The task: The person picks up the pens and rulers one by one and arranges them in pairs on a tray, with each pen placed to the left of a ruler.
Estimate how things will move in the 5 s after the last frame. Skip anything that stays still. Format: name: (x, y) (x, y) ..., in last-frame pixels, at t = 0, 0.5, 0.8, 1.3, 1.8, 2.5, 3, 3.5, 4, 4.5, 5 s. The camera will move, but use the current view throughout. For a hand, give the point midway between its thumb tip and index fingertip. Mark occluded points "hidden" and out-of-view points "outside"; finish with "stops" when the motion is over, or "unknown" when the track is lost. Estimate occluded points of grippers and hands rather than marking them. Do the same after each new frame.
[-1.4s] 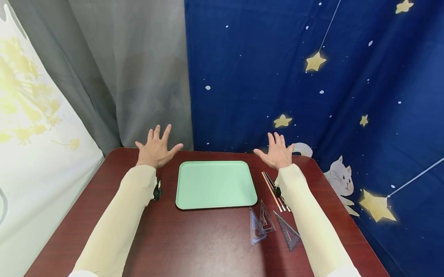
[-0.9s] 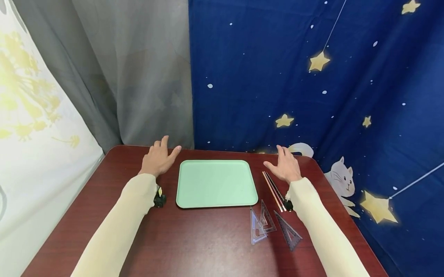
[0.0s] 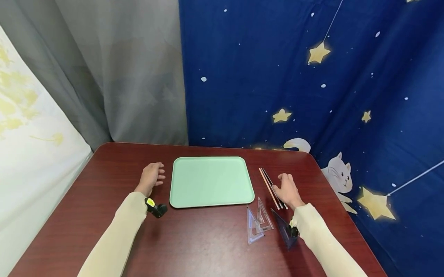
tan pen: (268, 189) (268, 189) (268, 189) (268, 187) (266, 189) (245, 186) (231, 180) (214, 177) (195, 178) (185, 180) (181, 180)
left hand: (156, 163) (160, 178) (163, 184) (164, 186) (170, 185) stops
right hand: (273, 181) (271, 197) (271, 201) (271, 203) (268, 206) (242, 199) (227, 196) (209, 192) (192, 193) (179, 192) (174, 195)

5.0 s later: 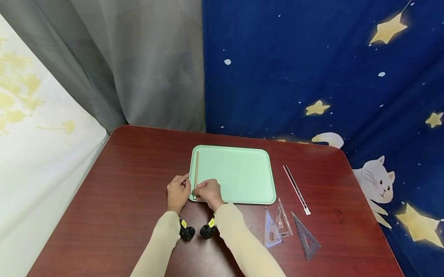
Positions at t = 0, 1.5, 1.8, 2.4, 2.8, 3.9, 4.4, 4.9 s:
right hand: (189, 190) (226, 196) (242, 200) (270, 209) (280, 217) (282, 227) stops

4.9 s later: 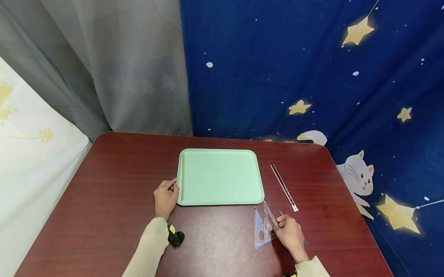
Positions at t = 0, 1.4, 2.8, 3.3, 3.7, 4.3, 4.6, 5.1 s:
clear triangle ruler: (269, 222) (262, 225) (246, 212) (237, 206) (229, 200) (215, 192) (211, 188) (200, 183)
right hand: (273, 226) (265, 223) (248, 211) (240, 205) (231, 199) (217, 189) (213, 185) (202, 178)

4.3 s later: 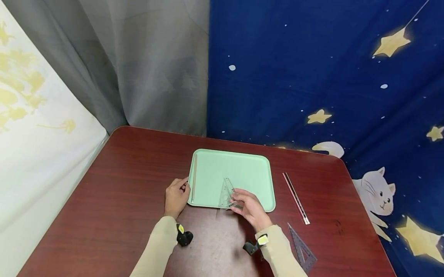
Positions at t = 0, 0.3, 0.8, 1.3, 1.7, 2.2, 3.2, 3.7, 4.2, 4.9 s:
clear triangle ruler: (227, 196) (223, 192) (212, 185) (206, 182) stops
right hand: (228, 193) (224, 188) (213, 180) (208, 178) (205, 179) (206, 182) (209, 186) (211, 188) (217, 191) (232, 197)

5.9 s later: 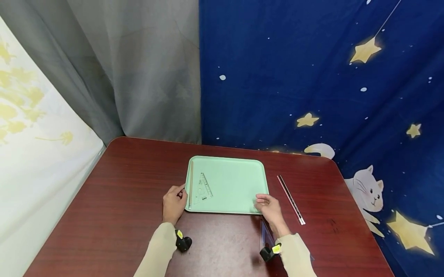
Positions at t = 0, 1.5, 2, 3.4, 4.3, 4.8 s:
right hand: (252, 202) (292, 208) (298, 208) (297, 215) (294, 214) (288, 214)

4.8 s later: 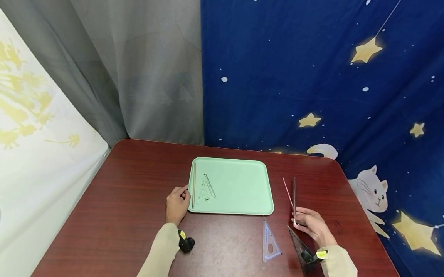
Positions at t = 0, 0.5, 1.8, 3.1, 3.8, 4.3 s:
black pen: (295, 200) (289, 200) (272, 198) (261, 197) (252, 193) (244, 191)
right hand: (291, 214) (286, 213) (270, 211) (258, 210) (247, 206) (241, 204)

